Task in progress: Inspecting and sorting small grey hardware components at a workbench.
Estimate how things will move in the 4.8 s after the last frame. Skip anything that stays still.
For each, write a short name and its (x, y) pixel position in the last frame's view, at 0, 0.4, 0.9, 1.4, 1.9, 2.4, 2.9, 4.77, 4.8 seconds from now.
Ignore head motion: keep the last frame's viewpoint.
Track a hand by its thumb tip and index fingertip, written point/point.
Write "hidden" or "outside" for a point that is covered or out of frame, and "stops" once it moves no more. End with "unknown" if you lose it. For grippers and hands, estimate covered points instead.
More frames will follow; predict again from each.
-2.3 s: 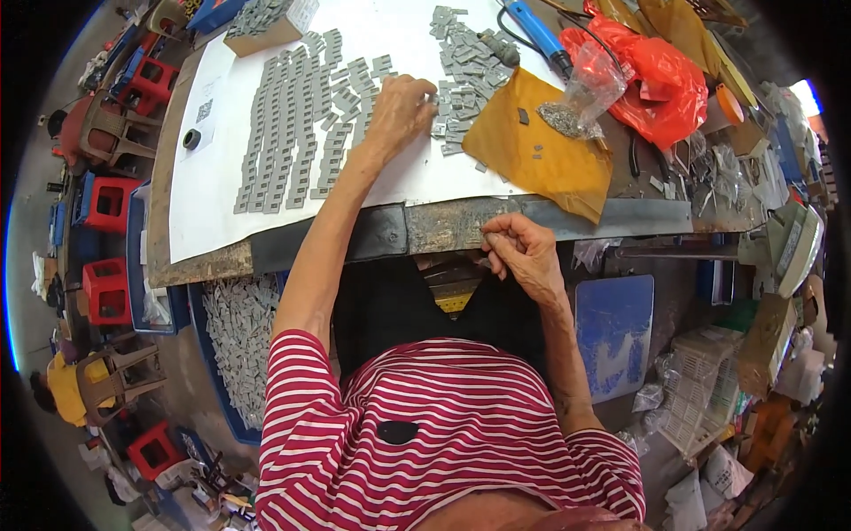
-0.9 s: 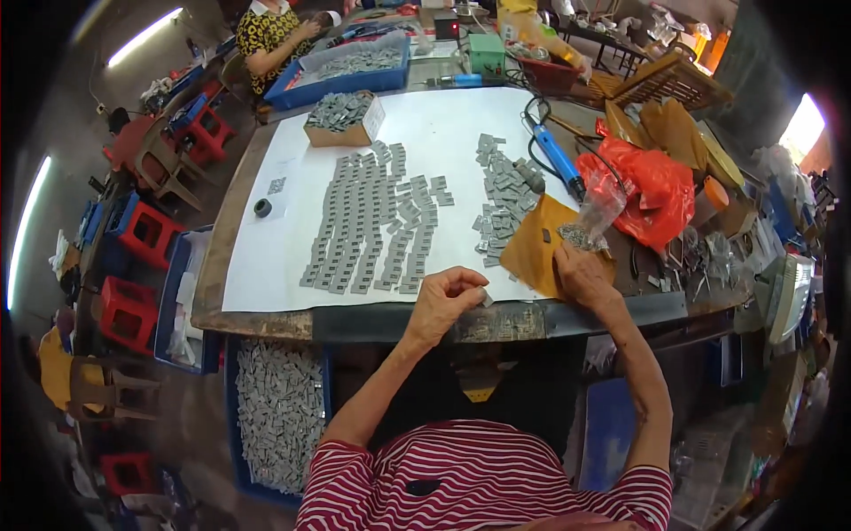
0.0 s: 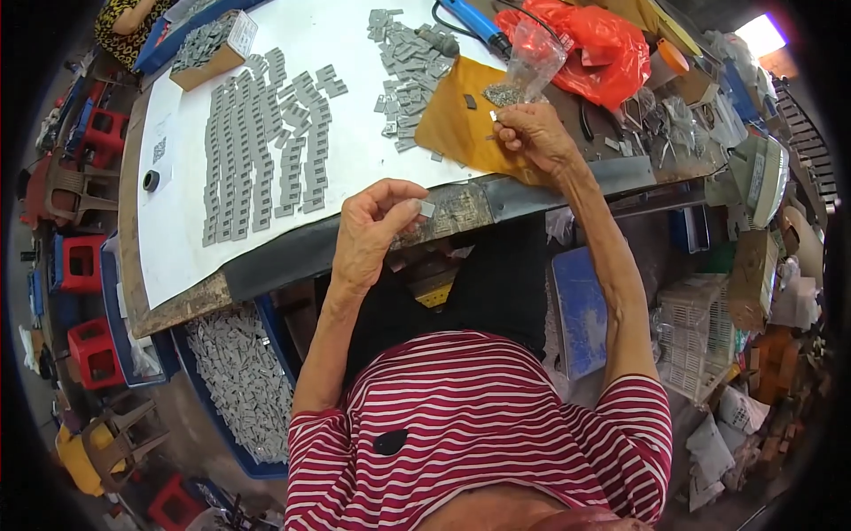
small grey rectangular plate: (425, 208) (430, 208) (440, 195) (452, 174) (464, 154) (475, 135) (461, 149) (446, 181) (446, 182)
tiny metal clip: (495, 115) (494, 121) (491, 119) (491, 124) (497, 130) (480, 133) (463, 140) (459, 178) (460, 180)
left hand: (416, 203)/(425, 195) (421, 203)/(429, 196) (434, 189)/(441, 182) (485, 123)/(477, 120) (490, 129)/(484, 129) (473, 134)/(474, 139) (456, 143)/(459, 140) (431, 190)/(442, 175) (430, 191)/(440, 178)
right hand: (500, 114)/(503, 125) (497, 116)/(498, 127) (495, 116)/(497, 130) (494, 126)/(499, 137) (500, 131)/(504, 137) (486, 130)/(485, 136) (465, 140)/(467, 142) (463, 186)/(459, 182) (466, 185)/(461, 180)

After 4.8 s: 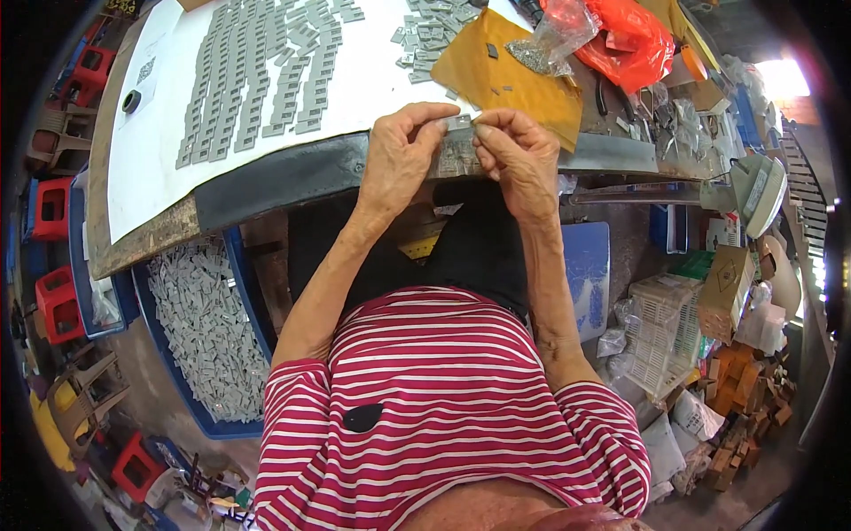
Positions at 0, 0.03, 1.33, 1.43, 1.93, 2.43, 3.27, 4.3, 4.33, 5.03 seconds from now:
small grey rectangular plate: (460, 121) (459, 121) (456, 149) (459, 149) (457, 132) (402, 93) (358, 28) stops
left hand: (442, 127)/(455, 115) (441, 127)/(453, 117) (443, 143)/(451, 140) (445, 143)/(452, 138) (443, 141)/(444, 126) (404, 98)/(400, 85) (349, 32)/(350, 29) (415, 77)/(417, 66) stops
right hand: (479, 128)/(474, 123) (482, 127)/(477, 122) (470, 148)/(464, 147) (471, 146)/(466, 146) (472, 127)/(458, 125) (480, 124)/(467, 121) (526, 98)/(518, 101) (510, 83)/(513, 78) (509, 83)/(513, 77) (517, 80)/(515, 90)

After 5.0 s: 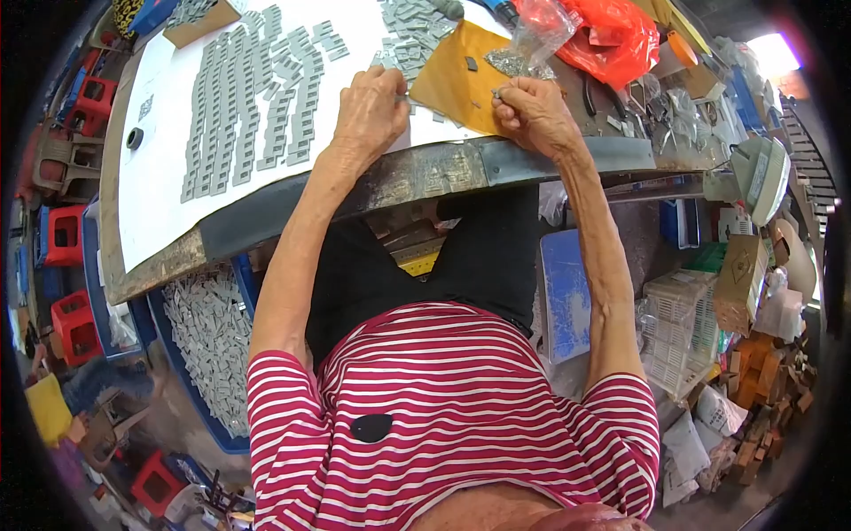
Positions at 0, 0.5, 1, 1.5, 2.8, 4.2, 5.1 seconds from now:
small grey rectangular plate: hidden (411, 103) (443, 104) (450, 107) (451, 139) (454, 167) (450, 172)
tiny metal clip: (496, 94) (504, 96) (484, 102) (480, 109) (462, 134) (463, 166) hidden
left hand: (398, 100)/(397, 91) (403, 104)/(401, 94) (452, 94)/(456, 89) (476, 104)/(466, 116) (445, 140)/(455, 127) (445, 155)/(443, 156) (439, 161)/(438, 162)
right hand: (500, 91)/(499, 101) (511, 95)/(507, 99) (490, 96)/(491, 113) (484, 106)/(488, 124) (472, 131)/(469, 140) (466, 168)/(467, 175) (462, 168)/(456, 165)

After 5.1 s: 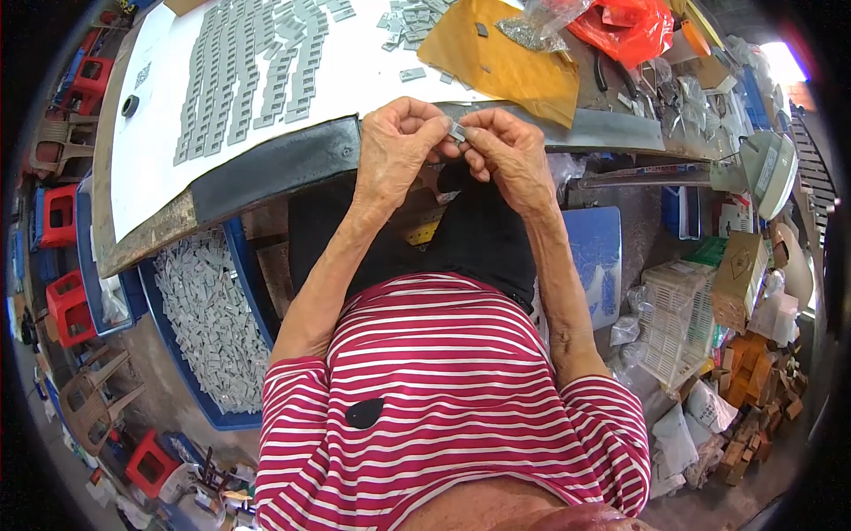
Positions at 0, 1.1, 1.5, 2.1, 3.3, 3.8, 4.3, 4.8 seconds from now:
small grey rectangular plate: (456, 133) (464, 131) (461, 126) (456, 122) (362, 25) (360, 26) hidden hidden
left hand: (446, 121)/(444, 122) (457, 129)/(459, 120) (453, 136)/(457, 121) (448, 131)/(449, 113) (357, 30)/(351, 23) (354, 30)/(352, 25) (370, 20)/(372, 9) (373, 29)/(367, 17)
right hand: (469, 129)/(463, 127) (473, 129)/(473, 129) (479, 124)/(473, 128) (468, 117)/(464, 117) (490, 103)/(477, 103) (492, 104)/(479, 103) (489, 105)/(478, 104) (507, 93)/(495, 92)

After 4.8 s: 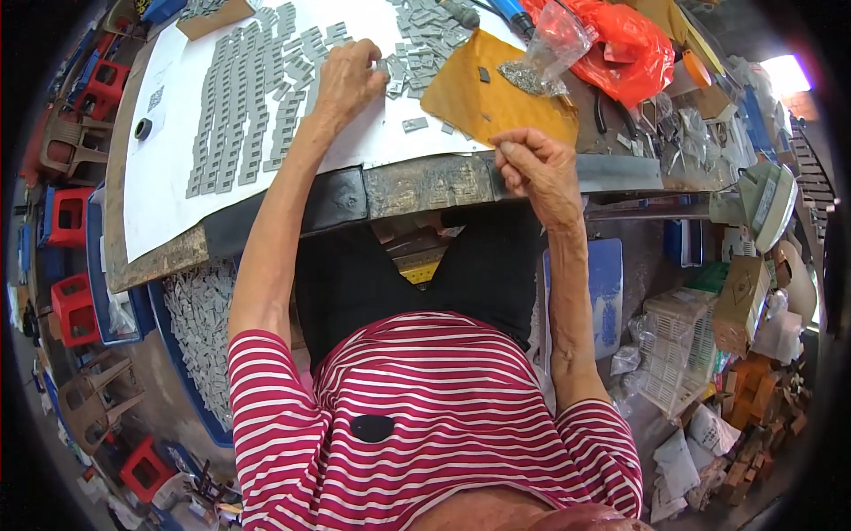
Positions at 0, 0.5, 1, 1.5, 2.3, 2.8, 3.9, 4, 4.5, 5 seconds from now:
small grey rectangular plate: (382, 66) (383, 79) (412, 132) (428, 144) (434, 157) (433, 157) (431, 181) (436, 188) (443, 197) (444, 198)
tiny metal clip: hidden hidden hidden hidden hidden (489, 114) (454, 178) (455, 181) (452, 193) hidden
left hand: (379, 71)/(373, 58) (385, 78)/(374, 73) (412, 135)/(412, 113) (431, 146)/(441, 132) (428, 167)/(435, 150) (428, 166)/(432, 147) (422, 185)/(425, 166) (427, 191)/(430, 178) (432, 192)/(436, 187) (432, 195)/(441, 190)
right hand: (505, 144)/(494, 142) (496, 117)/(496, 115) (496, 108)/(502, 107) (498, 106)/(503, 109) (494, 108)/(499, 103) (493, 113)/(489, 117) (461, 178)/(455, 170) (461, 183)/(457, 174) (455, 195)/(459, 188) (454, 197)/(454, 191)

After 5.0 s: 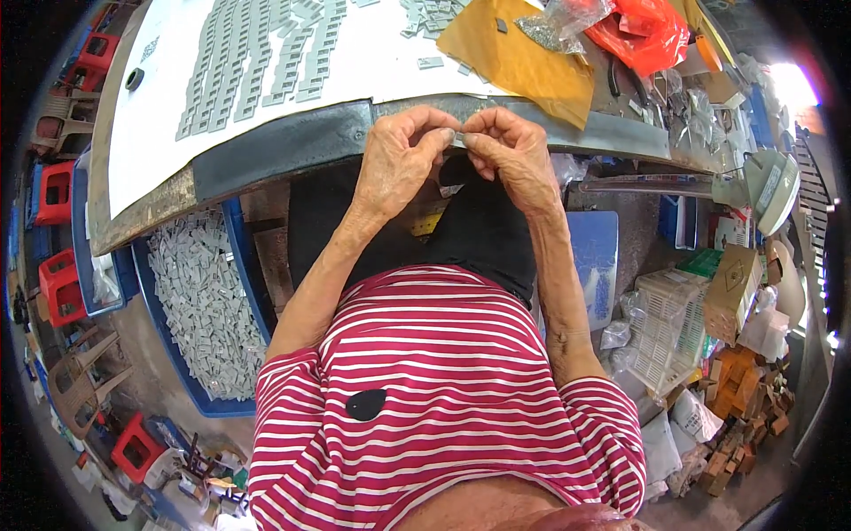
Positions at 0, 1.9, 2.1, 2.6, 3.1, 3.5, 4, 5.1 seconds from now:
small grey rectangular plate: (457, 138) (381, 27) (382, 28) (375, 9) hidden hidden hidden hidden
left hand: (446, 133)/(455, 129) (371, 33)/(372, 27) (372, 31)/(374, 26) (366, 15)/(368, 6) (388, 12)/(409, 0) (393, 11)/(404, 3) (392, 17)/(403, 6) (428, 21)/(431, 9)

